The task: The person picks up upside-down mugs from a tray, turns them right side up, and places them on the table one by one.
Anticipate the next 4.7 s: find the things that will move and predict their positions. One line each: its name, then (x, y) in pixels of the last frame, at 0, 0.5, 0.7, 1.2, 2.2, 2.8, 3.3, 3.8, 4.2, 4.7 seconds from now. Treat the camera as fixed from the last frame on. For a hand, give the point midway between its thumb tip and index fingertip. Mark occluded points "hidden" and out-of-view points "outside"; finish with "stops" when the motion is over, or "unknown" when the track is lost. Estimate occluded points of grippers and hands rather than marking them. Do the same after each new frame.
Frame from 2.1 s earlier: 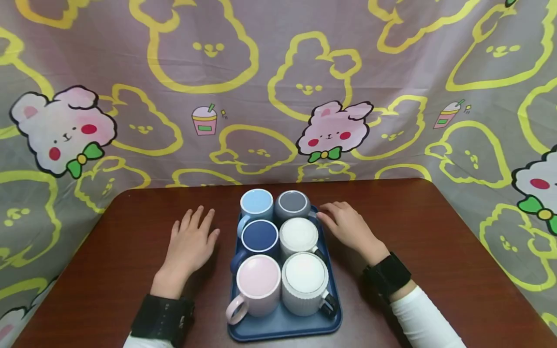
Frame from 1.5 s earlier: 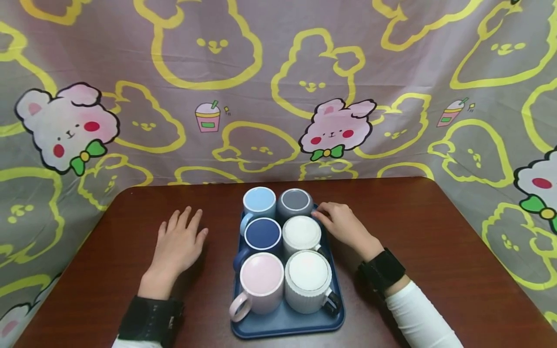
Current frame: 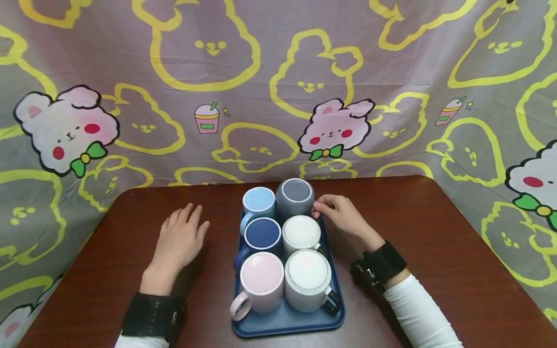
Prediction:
gray mug: (295, 197) (298, 189) (297, 186) (300, 175) (305, 157) (308, 145) (312, 139) (312, 138) (313, 138) (316, 135)
left hand: (196, 214) (206, 202) (213, 195) (233, 184) (268, 178) (287, 181) (298, 177) (295, 172) (293, 170) (295, 161)
right hand: (301, 207) (304, 197) (305, 195) (309, 187) (314, 175) (316, 167) (317, 164) (315, 164) stops

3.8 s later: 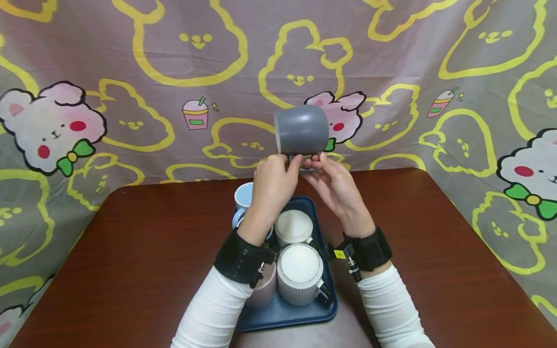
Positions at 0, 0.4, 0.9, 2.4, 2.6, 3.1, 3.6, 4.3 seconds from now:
gray mug: (301, 131) (302, 131) (305, 129) (302, 129) (292, 125) (256, 125) (234, 134) (216, 153)
left hand: (284, 167) (283, 165) (284, 155) (275, 151) (265, 146) (236, 144) (216, 151) (202, 164)
right hand: (305, 158) (301, 160) (302, 160) (294, 160) (296, 160) (304, 165) (310, 176) (317, 186)

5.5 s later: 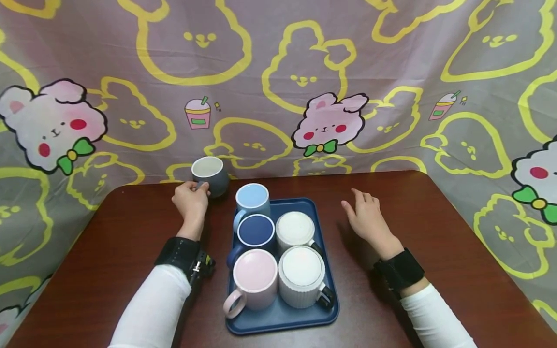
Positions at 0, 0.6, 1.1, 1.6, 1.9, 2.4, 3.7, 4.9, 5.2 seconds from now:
gray mug: (211, 177) (208, 182) (205, 184) (203, 185) (203, 185) (196, 186) stops
left hand: (198, 184) (195, 188) (194, 190) (192, 192) (193, 192) (190, 188) (226, 204) (233, 216) (232, 216)
right hand: (334, 196) (338, 195) (340, 196) (343, 198) (343, 198) (343, 198) (327, 194) (308, 194) (304, 194)

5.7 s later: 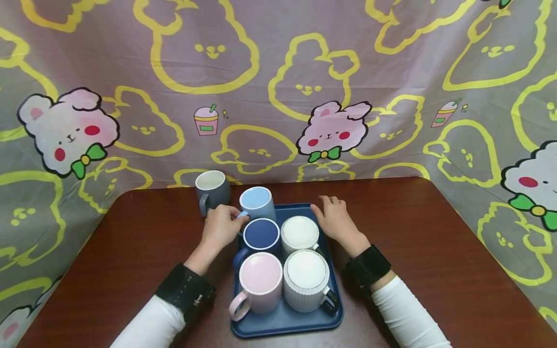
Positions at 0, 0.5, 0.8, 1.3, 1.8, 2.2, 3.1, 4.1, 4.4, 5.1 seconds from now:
light blue mug: (258, 203) (257, 197) (256, 193) (252, 180) (254, 166) (259, 156) (273, 145) (286, 140) stops
left hand: (236, 216) (235, 209) (234, 203) (231, 191) (232, 178) (238, 171) (252, 163) (266, 160) (266, 161) (262, 162)
right hand: (303, 201) (301, 200) (297, 199) (291, 197) (286, 192) (280, 190) (269, 186) (274, 167) stops

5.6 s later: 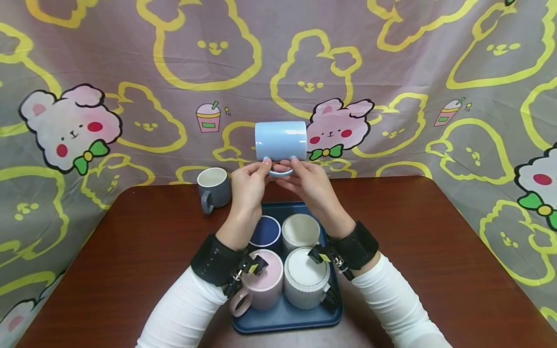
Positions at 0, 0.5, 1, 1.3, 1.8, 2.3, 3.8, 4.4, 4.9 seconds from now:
light blue mug: (281, 141) (276, 142) (271, 142) (264, 144) (257, 146) (254, 147) (246, 156) (246, 162) (246, 167)
left hand: (261, 161) (260, 162) (258, 165) (242, 170) (220, 193) (220, 219) (217, 244) stops
right hand: (274, 161) (273, 160) (272, 157) (263, 157) (256, 156) (247, 155) (235, 158) (236, 163) (235, 167)

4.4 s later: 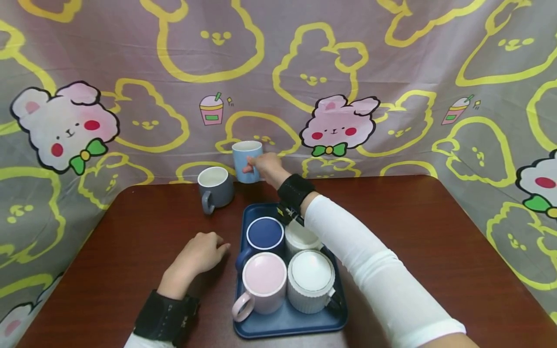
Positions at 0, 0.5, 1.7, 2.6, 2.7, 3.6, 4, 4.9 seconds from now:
light blue mug: (248, 161) (248, 166) (246, 173) (246, 176) stops
right hand: (237, 163) (236, 166) (235, 178) (234, 185) stops

